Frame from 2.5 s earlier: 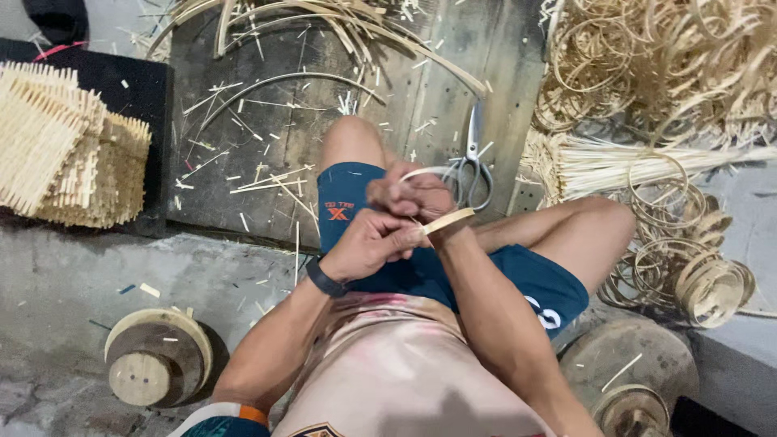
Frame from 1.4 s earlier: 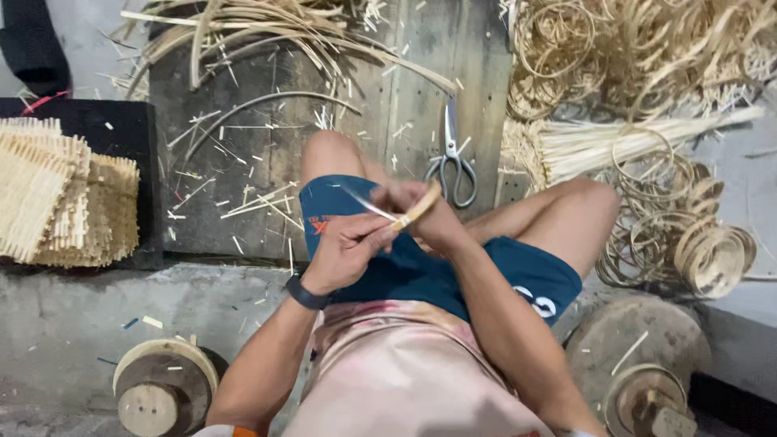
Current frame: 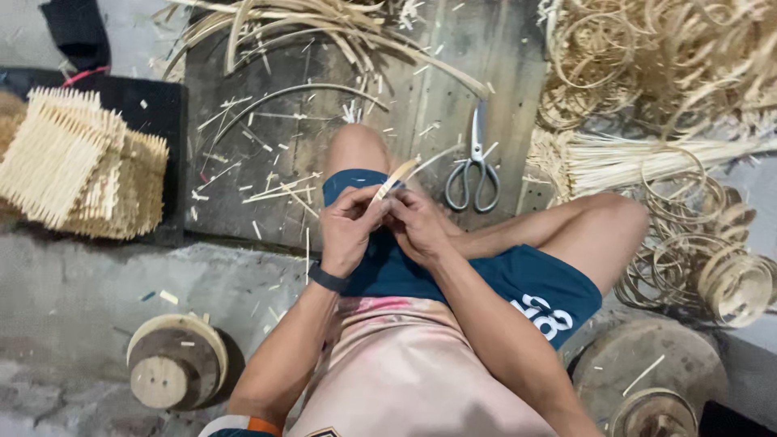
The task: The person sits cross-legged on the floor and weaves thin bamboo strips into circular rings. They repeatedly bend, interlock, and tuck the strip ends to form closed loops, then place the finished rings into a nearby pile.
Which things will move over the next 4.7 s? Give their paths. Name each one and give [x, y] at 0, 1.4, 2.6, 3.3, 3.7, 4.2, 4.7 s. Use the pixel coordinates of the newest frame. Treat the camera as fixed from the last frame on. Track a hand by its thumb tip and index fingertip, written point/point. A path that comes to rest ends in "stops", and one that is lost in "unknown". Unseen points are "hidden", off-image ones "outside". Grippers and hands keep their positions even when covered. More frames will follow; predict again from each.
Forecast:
bamboo ring: [395, 181] [377, 225] [382, 232] [390, 191] [404, 181] [402, 193] [362, 150]
thin bamboo binding strip: [425, 164] [362, 188] [371, 180] [356, 178] [393, 210] [385, 236] [511, 194]
left hand: [386, 204]/[386, 192] [375, 189]/[377, 197] [387, 192]/[390, 208] [369, 176]/[352, 174] [373, 201]/[377, 186] [371, 200]/[377, 190] [373, 205]/[378, 194]
right hand: [392, 201]/[383, 198] [396, 203]/[400, 196] [404, 201]/[408, 194] [448, 181]/[443, 171] [390, 195]/[391, 213] [387, 260]/[407, 276] [535, 209]/[530, 236]

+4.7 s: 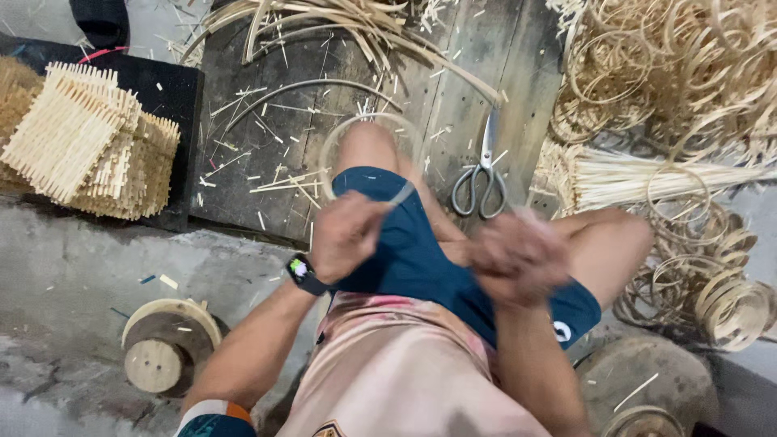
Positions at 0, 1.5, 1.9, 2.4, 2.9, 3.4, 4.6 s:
bamboo ring: [371, 161] [427, 222] [437, 172] [446, 155] [442, 188] [448, 172] [441, 185]
thin bamboo binding strip: [515, 212] [425, 185] [528, 152] [535, 162] [536, 140] [537, 165] [538, 145]
left hand: [379, 215]/[384, 205] [420, 130]/[426, 170] [411, 111]/[404, 139] [408, 90]/[399, 112] [431, 127]/[413, 151] [418, 103]/[410, 135] [417, 121]/[410, 154]
right hand: [538, 229]/[532, 254] [422, 178]/[432, 166] [499, 134]/[473, 160] [514, 128]/[504, 170] [491, 135]/[492, 168] [515, 137]/[494, 171] [492, 140]/[478, 171]

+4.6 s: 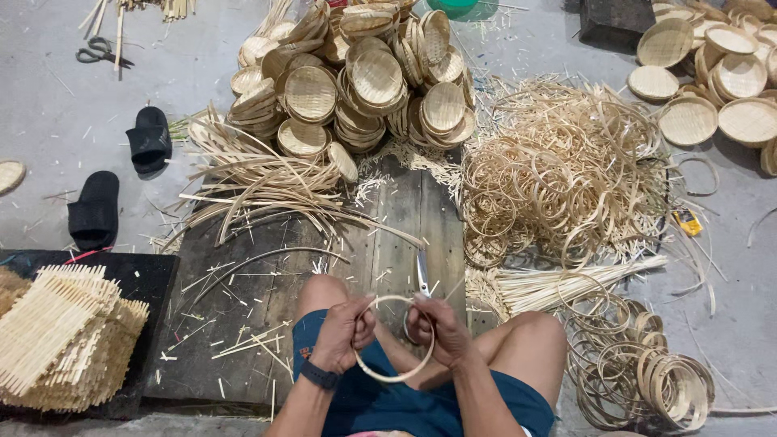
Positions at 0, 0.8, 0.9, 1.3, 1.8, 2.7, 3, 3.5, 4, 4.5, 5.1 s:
bamboo ring: [393, 339] [399, 344] [398, 347] [402, 337] [404, 332] [392, 325] [396, 329] [401, 330] [411, 332] [414, 346] hidden
thin bamboo binding strip: [449, 293] [452, 302] [453, 304] [455, 312] [433, 292] [429, 311] [432, 310] [436, 301] [441, 317] [463, 308] [484, 376]
left hand: [368, 296]/[366, 320] [380, 302]/[377, 322] [382, 303]/[375, 323] [375, 297]/[369, 319] [372, 297]/[367, 318] [357, 291]/[355, 314] [361, 294]/[363, 316] [373, 285]/[370, 310] [388, 291]/[392, 310] [395, 305]/[386, 324] [339, 308]/[339, 307]
right hand: [419, 296]/[417, 320] [424, 299]/[431, 326] [424, 300]/[434, 326] [437, 298]/[429, 315] [440, 296]/[443, 324] [439, 310]/[423, 324] [445, 311]/[431, 330] [452, 301]/[430, 314] [449, 297]/[433, 314] [438, 304]/[442, 327] [487, 337]/[476, 337]

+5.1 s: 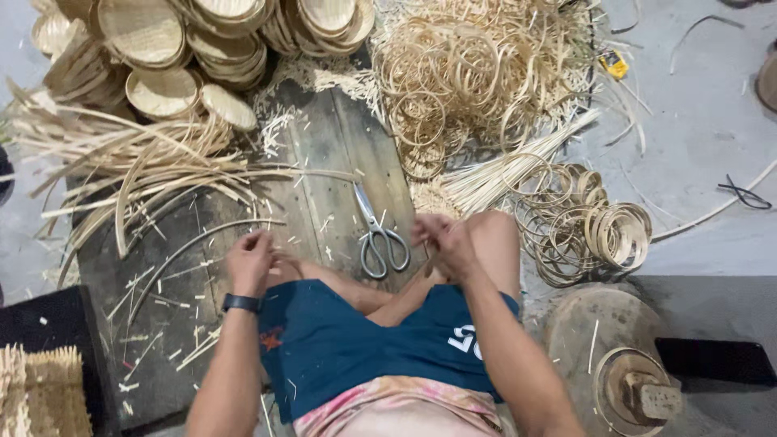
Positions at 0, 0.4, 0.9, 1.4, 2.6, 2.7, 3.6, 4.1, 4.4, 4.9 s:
curved bamboo rim strip: [188, 246] [188, 246] [188, 246] [177, 258] [276, 344] [281, 351] [281, 368] [260, 364] [264, 360] [279, 366]
thin bamboo binding strip: [431, 257] [421, 279] hidden hidden [401, 244] [402, 238] [347, 252] [314, 351] [314, 352] [321, 344]
left hand: [266, 236]/[266, 234] [248, 217]/[254, 230] [244, 220]/[245, 225] [238, 206]/[247, 218] [149, 328]/[157, 316] [156, 324]/[170, 315] [214, 315]/[224, 331] [269, 310]/[276, 320] [280, 306]/[286, 315] [291, 328]/[294, 344]
right hand: [425, 220]/[415, 222] [414, 250]/[409, 255] [406, 254]/[405, 263] [407, 253]/[407, 263] [369, 247]/[367, 255] [379, 232]/[368, 244] [312, 261]/[315, 257] [315, 315]/[279, 318] [307, 317]/[284, 315] [294, 334]/[286, 327]

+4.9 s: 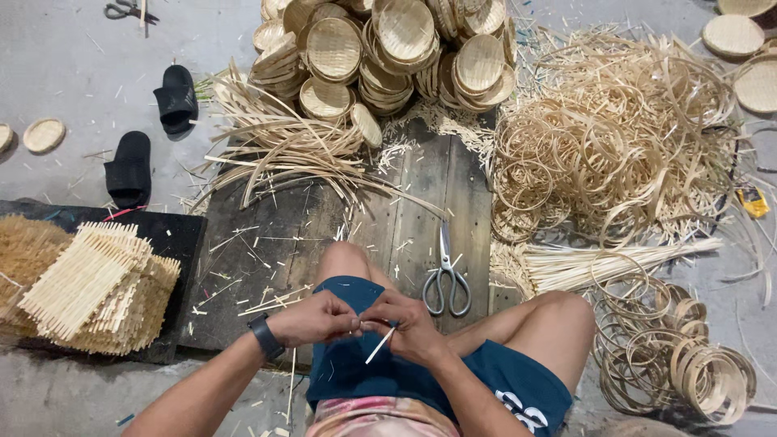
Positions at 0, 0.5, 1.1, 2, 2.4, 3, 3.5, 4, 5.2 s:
curved bamboo rim strip: [361, 328] [350, 205] [379, 220] [426, 247] [422, 249] [409, 236] [410, 242] [427, 250] [412, 254]
thin bamboo binding strip: [381, 344] [415, 279] [405, 283] [413, 270] [413, 263] [407, 256] [416, 267] [427, 275] [417, 255]
left hand: [358, 324]/[354, 338] [297, 210]/[312, 215] [326, 216]/[343, 230] [405, 275]/[408, 273] [407, 279]/[408, 280] [404, 266]/[407, 263] [402, 267]/[406, 266] [415, 276]/[419, 273] [421, 284]/[424, 281]
right hand: [364, 325]/[360, 316] [426, 277]/[424, 284] [420, 288]/[420, 297] [417, 264]/[419, 272] [417, 268]/[418, 279] [423, 264]/[427, 258] [426, 275]/[426, 272] [442, 282]/[442, 284] [438, 272]/[440, 264]

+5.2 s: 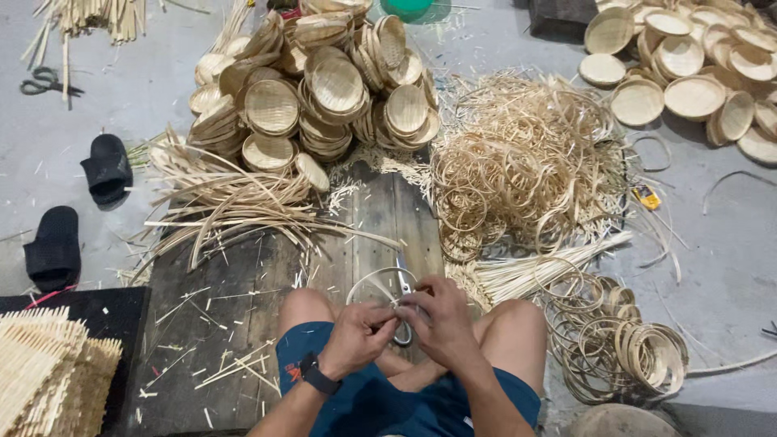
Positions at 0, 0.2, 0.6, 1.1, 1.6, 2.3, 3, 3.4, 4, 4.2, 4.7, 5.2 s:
curved bamboo rim strip: [381, 293] [384, 294] [446, 335] [373, 300] [440, 338] [398, 299] [392, 364] [389, 380] [373, 329] [378, 337] [391, 365] [389, 367]
thin bamboo binding strip: [386, 293] [394, 307] [418, 334] [385, 307] [411, 337] [401, 303] [397, 310] [387, 317] [399, 328] [402, 335] [404, 343] [406, 341]
left hand: [394, 321]/[396, 317] [394, 317]/[393, 317] [418, 343]/[423, 355] [377, 326]/[381, 323] [408, 346]/[412, 355] [378, 313]/[380, 299] [389, 326]/[388, 321] [380, 335]/[378, 329] [385, 326]/[391, 326] [389, 326]/[395, 326] [388, 328]/[384, 339] [390, 337]/[397, 347]
right hand: [408, 306]/[409, 298] [401, 318]/[398, 312] [416, 301]/[404, 307] [388, 319]/[389, 308] [401, 306]/[395, 315] [391, 334]/[387, 326] [402, 315]/[398, 319] [395, 317]/[395, 318] [410, 327]/[402, 323] [403, 327]/[404, 326] [402, 330]/[408, 330] [408, 344]/[408, 340]

